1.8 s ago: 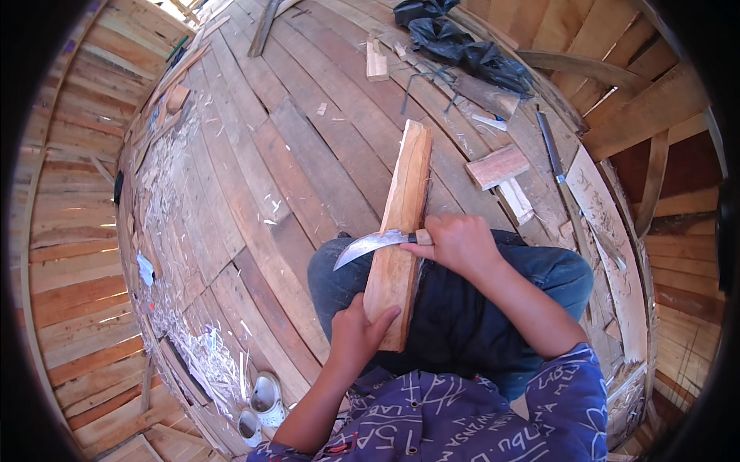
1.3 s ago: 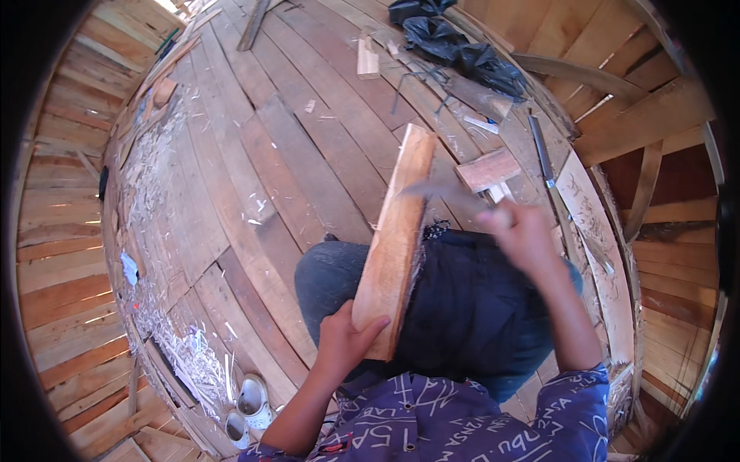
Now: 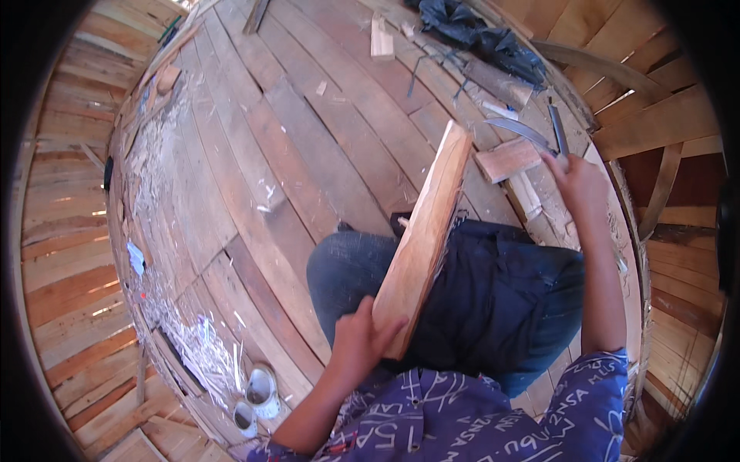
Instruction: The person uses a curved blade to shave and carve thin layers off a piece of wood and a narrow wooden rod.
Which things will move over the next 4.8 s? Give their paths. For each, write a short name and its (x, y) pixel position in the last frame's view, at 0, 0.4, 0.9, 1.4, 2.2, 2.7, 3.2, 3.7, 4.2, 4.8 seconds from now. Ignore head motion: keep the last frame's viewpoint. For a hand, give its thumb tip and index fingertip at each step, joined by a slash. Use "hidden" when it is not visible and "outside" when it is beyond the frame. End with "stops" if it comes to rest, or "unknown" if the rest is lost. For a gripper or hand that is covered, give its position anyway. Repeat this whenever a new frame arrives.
flat wooden plank: (424, 239) (417, 243) (419, 238) (420, 241) (433, 218) (413, 186) (430, 181) (400, 234) (413, 243) (427, 254)
curved knife: (530, 134) (411, 233) (402, 243) (435, 214) (460, 199) (516, 184) (517, 174) (460, 192) (480, 186) (511, 210)
left hand: (406, 319)/(375, 317) (403, 317)/(372, 314) (401, 319)/(371, 315) (402, 313)/(379, 299) (405, 302)/(378, 287) (408, 274)/(397, 249) (400, 280)/(383, 263) (346, 332)/(334, 327) (352, 336)/(346, 330) (353, 353)/(355, 339)
right hand: (532, 163)/(559, 175) (449, 221)/(482, 211) (442, 249)/(476, 243) (453, 223)/(493, 208) (484, 219)/(517, 209) (518, 212)/(524, 210) (521, 209)/(523, 202) (483, 235)/(470, 248) (497, 234)/(496, 248) (517, 269)/(515, 284)

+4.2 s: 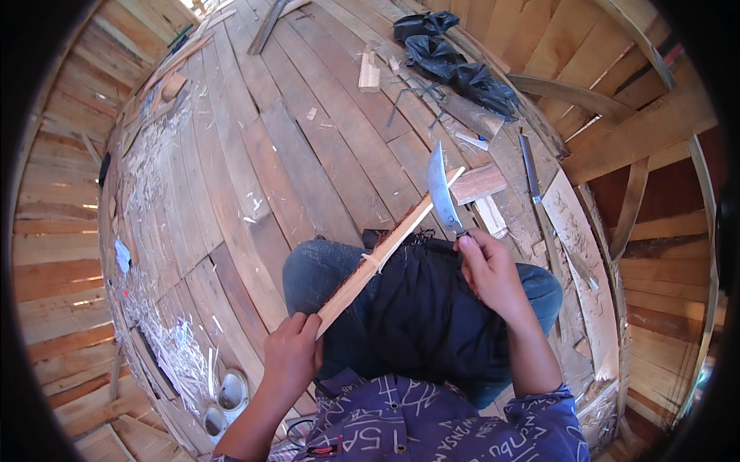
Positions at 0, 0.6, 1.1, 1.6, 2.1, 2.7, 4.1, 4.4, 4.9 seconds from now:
flat wooden plank: (383, 252) (396, 264) (395, 266) (384, 251) (381, 242) (360, 243) (366, 235) stops
curved knife: (444, 202) (471, 224) (430, 270) (347, 277) (365, 248) (347, 265) (365, 216) (374, 192) (342, 258)
left hand: (321, 333)/(316, 326) (322, 351)/(324, 336) (322, 349)/(324, 337) (326, 326)/(312, 319) (334, 325)/(315, 316) (345, 319)/(329, 308) (356, 305)/(335, 299) stops
right hand: (457, 245)/(457, 259) (475, 276)/(475, 292) (439, 298)/(444, 288) (372, 306)/(382, 289) (389, 268)/(410, 257) (374, 284)/(401, 281) (386, 237)/(423, 236) (394, 207)/(416, 245) (374, 279)/(396, 267)

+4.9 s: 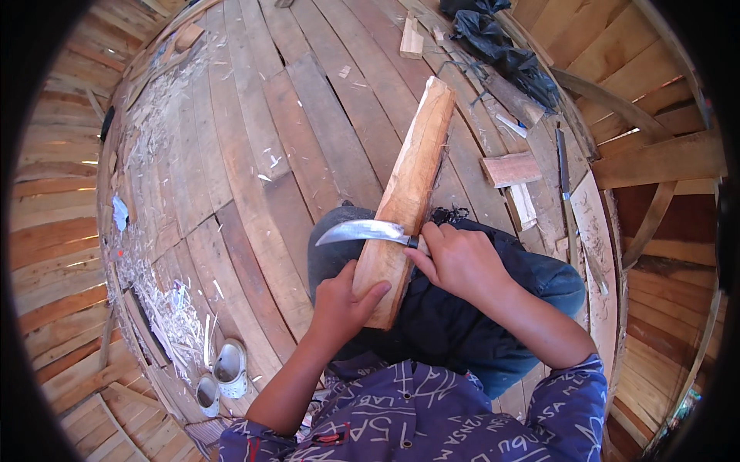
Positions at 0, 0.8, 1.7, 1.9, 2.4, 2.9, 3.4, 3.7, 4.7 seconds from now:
curved knife: (376, 230) (409, 198) (376, 229) (378, 220) (416, 175) (414, 179) (397, 190) (386, 213) (421, 136)
left hand: (388, 284)/(364, 272) (388, 283)/(366, 266) (390, 286)/(370, 267) (386, 286)/(365, 268) (393, 280)/(377, 266) (393, 278)/(378, 262) (392, 274)/(373, 264) (393, 276)/(371, 267) (394, 276)/(379, 260)
right hand: (410, 256)/(435, 246) (437, 212)/(471, 204) (413, 247)/(440, 246) (420, 226)/(452, 216) (445, 190)/(480, 180) (452, 191)/(486, 195) (428, 206)/(460, 204) (414, 227)/(448, 217) (451, 160)/(485, 164)

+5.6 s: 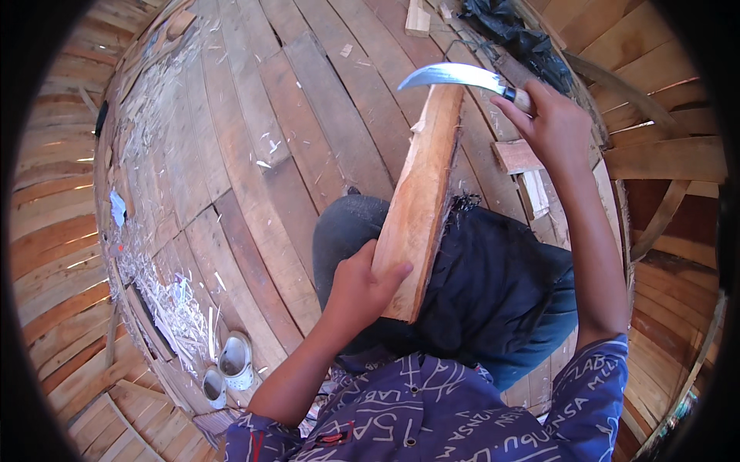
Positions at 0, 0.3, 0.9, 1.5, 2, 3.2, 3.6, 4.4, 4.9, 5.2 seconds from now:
flat wooden plank: (422, 196) (423, 187) (426, 193) (430, 189) (422, 191) (427, 193) (429, 188) (432, 199) (438, 196) (428, 199)
curved knife: (468, 75) (398, 192) (553, 97) (568, 88) (420, 146) (525, 59) (410, 180) (500, 98) (603, 115) (558, 150)
left hand: (405, 267)/(388, 250) (402, 269)/(386, 254) (400, 275)/(381, 256) (402, 277)/(384, 262) (405, 273)/(380, 262) (400, 274)/(383, 255) (400, 276)/(383, 256) (397, 279)/(380, 261) (395, 282)/(379, 263) (395, 278)/(380, 256)
right hand: (486, 109)/(523, 113) (435, 209)/(461, 196) (550, 119)/(560, 114) (557, 109)/(567, 118) (468, 181)/(489, 167) (542, 103)/(555, 106) (443, 204)/(464, 191) (488, 150)/(514, 151) (576, 132)/(586, 147) (570, 178)/(575, 197)

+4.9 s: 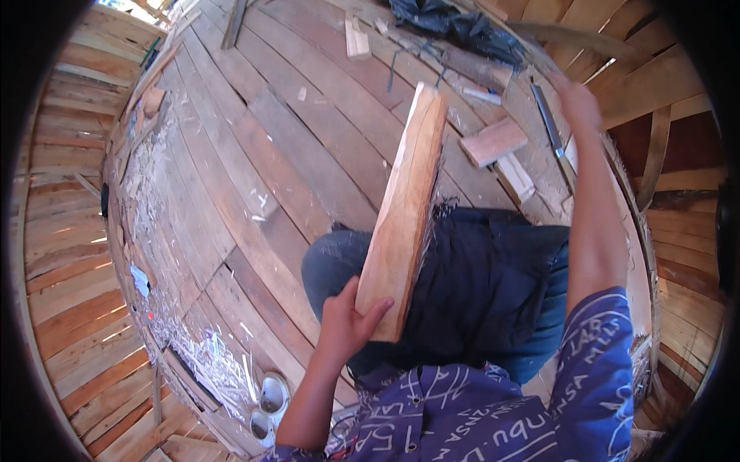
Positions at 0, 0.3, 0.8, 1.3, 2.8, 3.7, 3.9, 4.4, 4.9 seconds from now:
flat wooden plank: (405, 213) (395, 219) (390, 217) (399, 216) (395, 222) (387, 244) (394, 245) (402, 250) (404, 250)
curved knife: (548, 72) (515, 126) (473, 145) (398, 180) (386, 179) (411, 228) (409, 254) (426, 225) (426, 223)
left hand: (384, 303)/(368, 289) (382, 300)/(366, 282) (376, 294)/(361, 274) (382, 296)/(364, 283) (380, 306)/(363, 295) (350, 347)/(331, 338) (352, 351)/(336, 340) (368, 344)/(359, 340) (369, 345)/(359, 343)
right hand: (526, 101)/(543, 111) (534, 150)/(548, 166) (492, 178)/(497, 183) (429, 183)/(457, 169) (444, 167)/(466, 161) (440, 261)/(446, 250) (435, 283)/(444, 270) (454, 259)/(480, 253) (472, 227)/(493, 226)

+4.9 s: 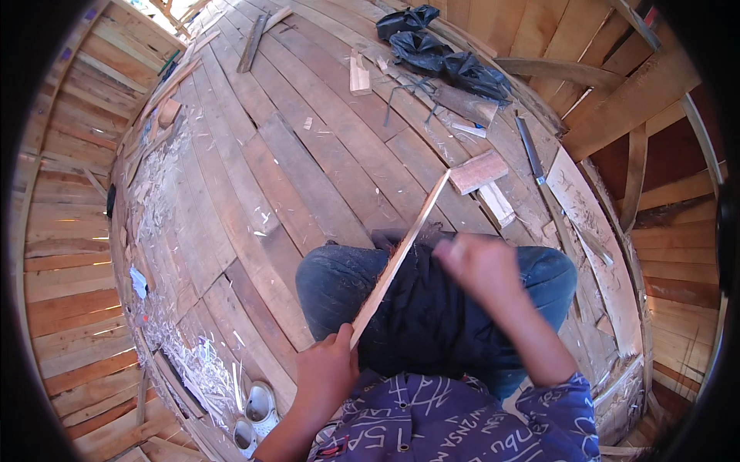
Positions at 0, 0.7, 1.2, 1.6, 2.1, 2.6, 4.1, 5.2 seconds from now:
flat wooden plank: (397, 261) (405, 260) (392, 248) (392, 249) (392, 249) (390, 251) (388, 250) (383, 244)
curved knife: (419, 239) (388, 289) (423, 230) (420, 241) (378, 279) (521, 130) (376, 274) (371, 263)
right hand: (459, 245)/(479, 246) (419, 304)/(444, 300) (444, 248)/(470, 239) (442, 267)/(469, 266) (412, 301)/(432, 298) (520, 188)/(530, 191) (406, 291)/(437, 286) (403, 271)/(433, 260)

